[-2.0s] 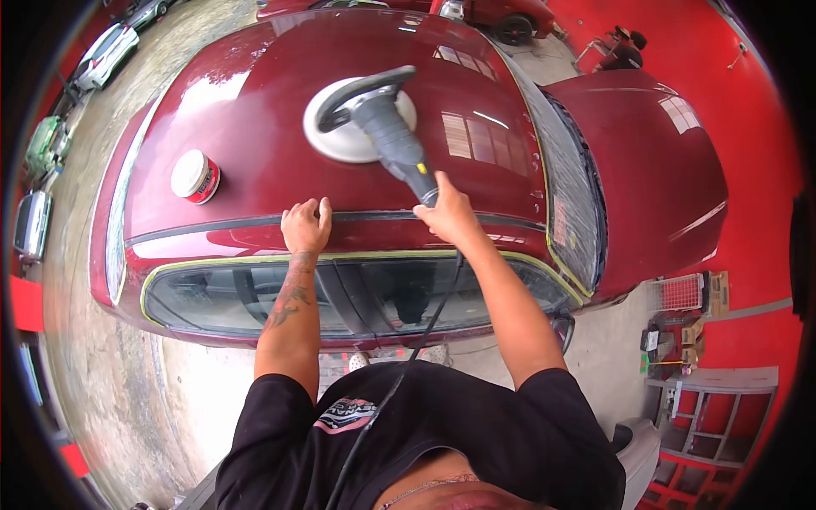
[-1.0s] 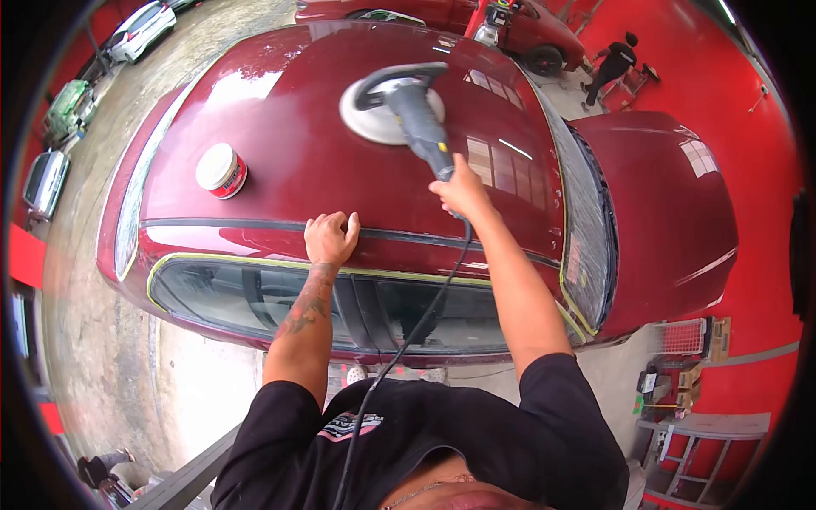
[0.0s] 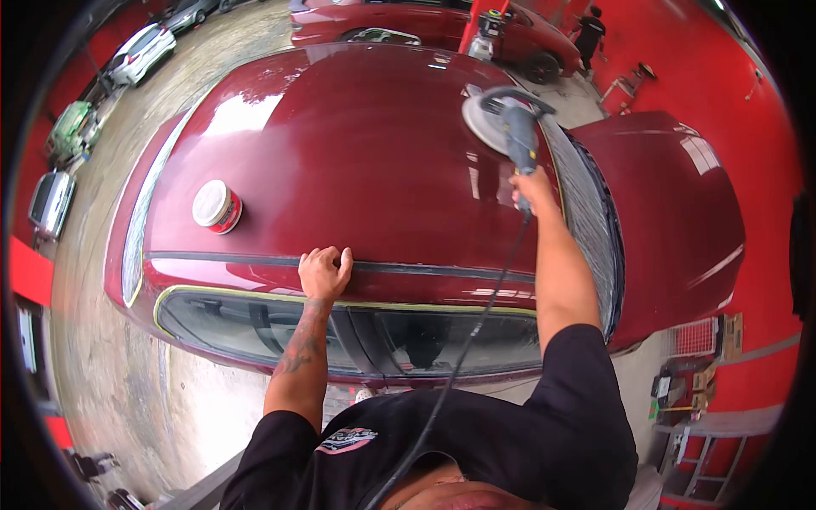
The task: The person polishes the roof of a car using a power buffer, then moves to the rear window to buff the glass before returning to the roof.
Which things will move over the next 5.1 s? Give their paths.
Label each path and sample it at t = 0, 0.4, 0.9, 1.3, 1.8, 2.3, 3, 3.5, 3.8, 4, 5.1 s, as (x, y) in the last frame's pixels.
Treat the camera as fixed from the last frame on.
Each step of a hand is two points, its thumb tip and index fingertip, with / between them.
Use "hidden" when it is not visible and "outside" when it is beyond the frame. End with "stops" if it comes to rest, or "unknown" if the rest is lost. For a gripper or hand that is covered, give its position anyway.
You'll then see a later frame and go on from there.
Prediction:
gray power buffer with white pad: (515, 126) (489, 111) (347, 112) (434, 138) (528, 180) (375, 165) (535, 213) (505, 217) (410, 198) (376, 194) (525, 231)
right hand: (512, 179)/(521, 176) (496, 166)/(504, 159) (391, 173)/(397, 156) (466, 213)/(473, 195) (525, 245)/(537, 234) (417, 247)/(434, 211) (526, 294)/(540, 280) (503, 309)/(521, 291) (441, 294)/(458, 263) (413, 284)/(431, 248) (510, 318)/(528, 304)

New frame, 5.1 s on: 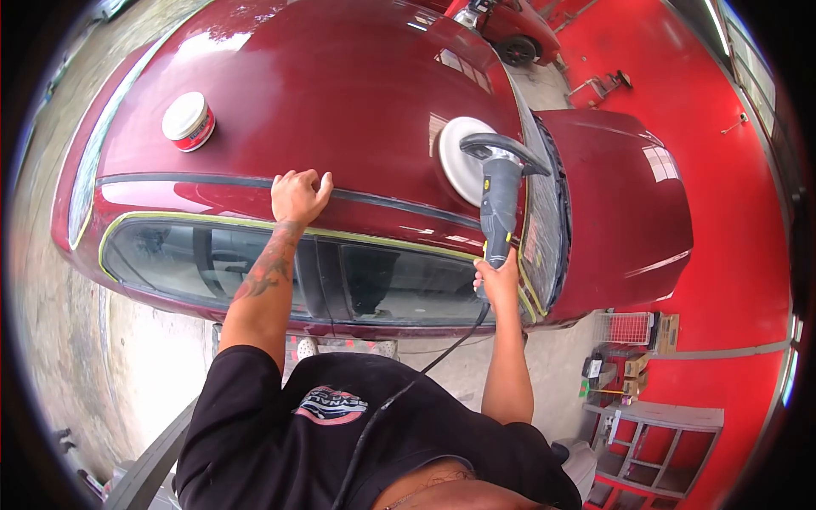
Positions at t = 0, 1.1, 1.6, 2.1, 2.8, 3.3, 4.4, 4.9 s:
gray power buffer with white pad: (498, 180) (301, 158) (435, 182) (495, 197) (510, 205) (519, 217) (544, 233) (543, 197)
left hand: (328, 175)/(314, 189) (321, 181)/(323, 184) (454, 216)/(438, 210) (509, 226)/(487, 222) (511, 211)/(503, 221) (526, 216)/(514, 226) (551, 234)/(532, 244) (551, 194)/(535, 203)
right hand: (477, 260)/(494, 250) (334, 271)/(355, 229) (425, 288)/(453, 260) (467, 288)/(490, 272) (506, 258)/(490, 265) (526, 262)/(520, 257) (528, 261)/(537, 263) (528, 262)/(538, 263)

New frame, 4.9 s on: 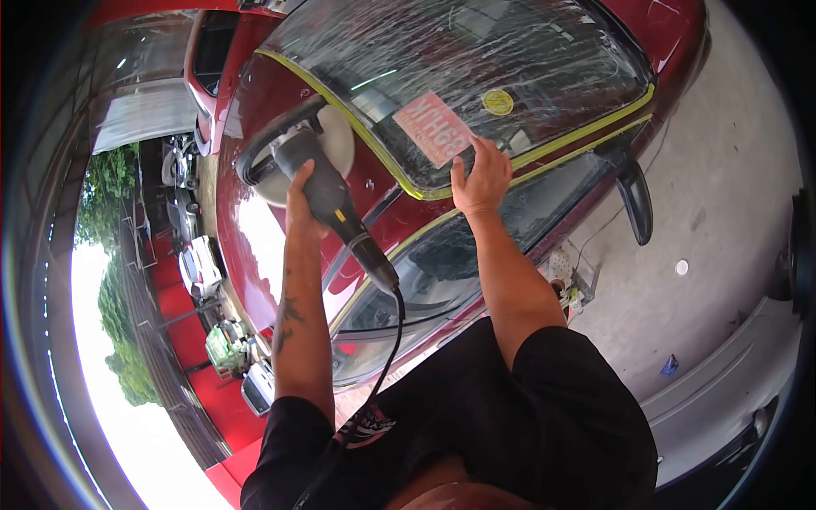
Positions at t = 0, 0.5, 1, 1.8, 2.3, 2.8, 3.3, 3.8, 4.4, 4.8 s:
gray power buffer with white pad: (312, 171) (319, 173) (340, 222) (302, 149) (280, 123) (268, 105) (274, 117) (285, 131) (302, 161) (316, 192)
left hand: (306, 161)/(329, 170) (314, 170)/(339, 180) (339, 229)/(362, 231) (298, 141)/(319, 151) (277, 110)/(293, 116) (264, 89)/(280, 93) (269, 105)/(288, 110) (281, 124)/(299, 132) (296, 158)/(324, 170) (314, 197)/(338, 203)

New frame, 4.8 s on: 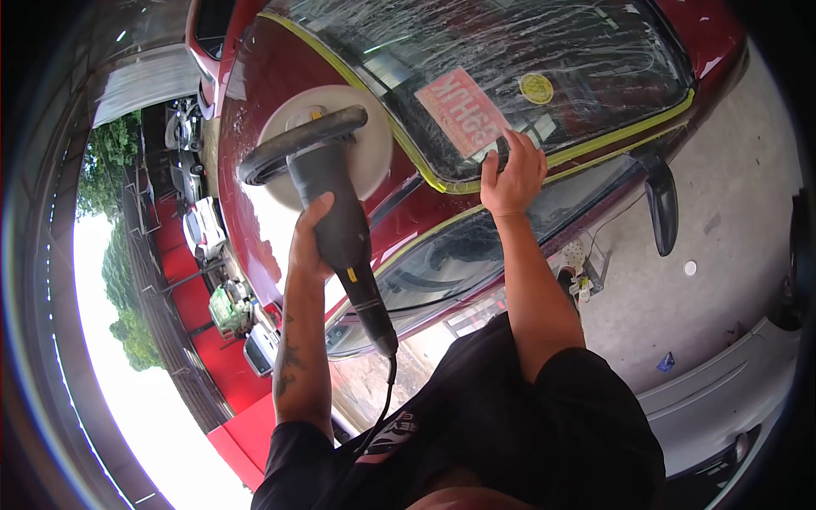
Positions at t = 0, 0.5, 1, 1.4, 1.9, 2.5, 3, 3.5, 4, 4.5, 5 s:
gray power buffer with white pad: (325, 185) (328, 188) (300, 115) (289, 91) (275, 103) (306, 175) (336, 217) (301, 153) (277, 93) (275, 89) (307, 155)
left hand: (322, 193)/(349, 195) (328, 200)/(356, 201) (296, 110)/(324, 123) (284, 78)/(308, 86) (268, 91)/(288, 95) (302, 178)/(331, 180) (338, 234)/(358, 228) (299, 152)/(324, 158) (271, 76)/(290, 81) (266, 71)/(286, 74) (299, 138)/(324, 143)

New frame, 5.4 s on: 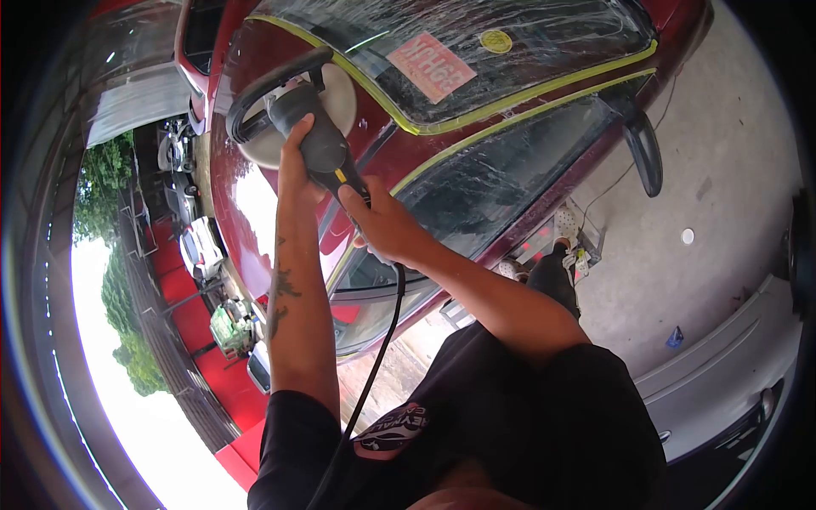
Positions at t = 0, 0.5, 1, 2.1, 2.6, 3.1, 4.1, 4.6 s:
gray power buffer with white pad: (307, 127) (314, 162) (339, 188) (347, 184) (313, 142) (325, 158) (322, 144) (337, 164)
left hand: (306, 117)/(324, 124) (315, 152)/(330, 156) (341, 185)/(362, 190) (347, 178)/(366, 186) (311, 127)/(331, 139) (323, 147)/(341, 155) (317, 128)/(339, 143) (333, 156)/(356, 171)
right hand: (341, 189)/(350, 199) (348, 217)/(368, 228) (364, 298)/(391, 260) (365, 301)/(389, 256) (328, 223)/(351, 207) (348, 213)/(361, 230) (325, 240)/(348, 218) (337, 276)/(366, 250)

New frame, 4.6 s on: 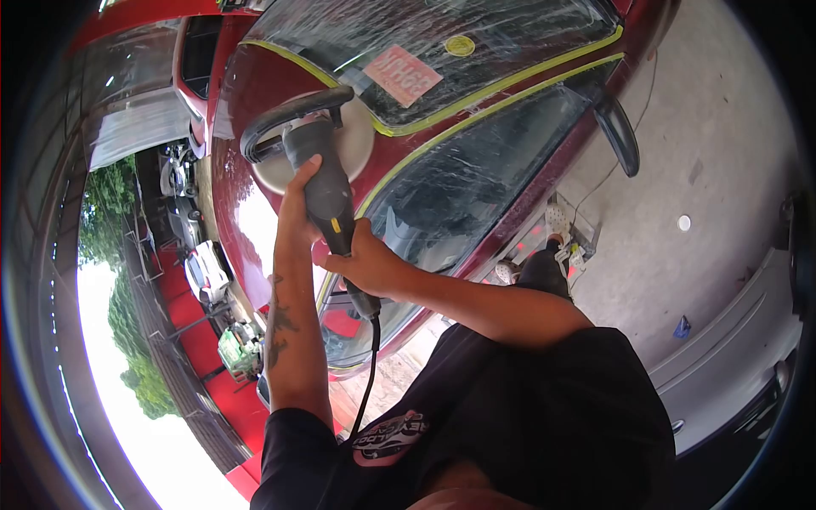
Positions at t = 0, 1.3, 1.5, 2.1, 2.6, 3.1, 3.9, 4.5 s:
gray power buffer with white pad: (318, 162) (320, 172) (321, 165) (307, 165) (289, 232) (297, 170) (270, 143) (282, 133)
left hand: (313, 156)/(336, 170) (315, 170)/(337, 179) (319, 161)/(339, 170) (304, 157)/(325, 166) (282, 227)/(304, 228) (291, 165)/(316, 169) (264, 132)/(281, 134) (279, 127)/(298, 131)
right hand: (319, 259)/(346, 238) (336, 277)/(359, 252) (336, 270)/(357, 245) (327, 261)/(345, 236) (370, 170)/(387, 147) (400, 100)/(420, 79) stops

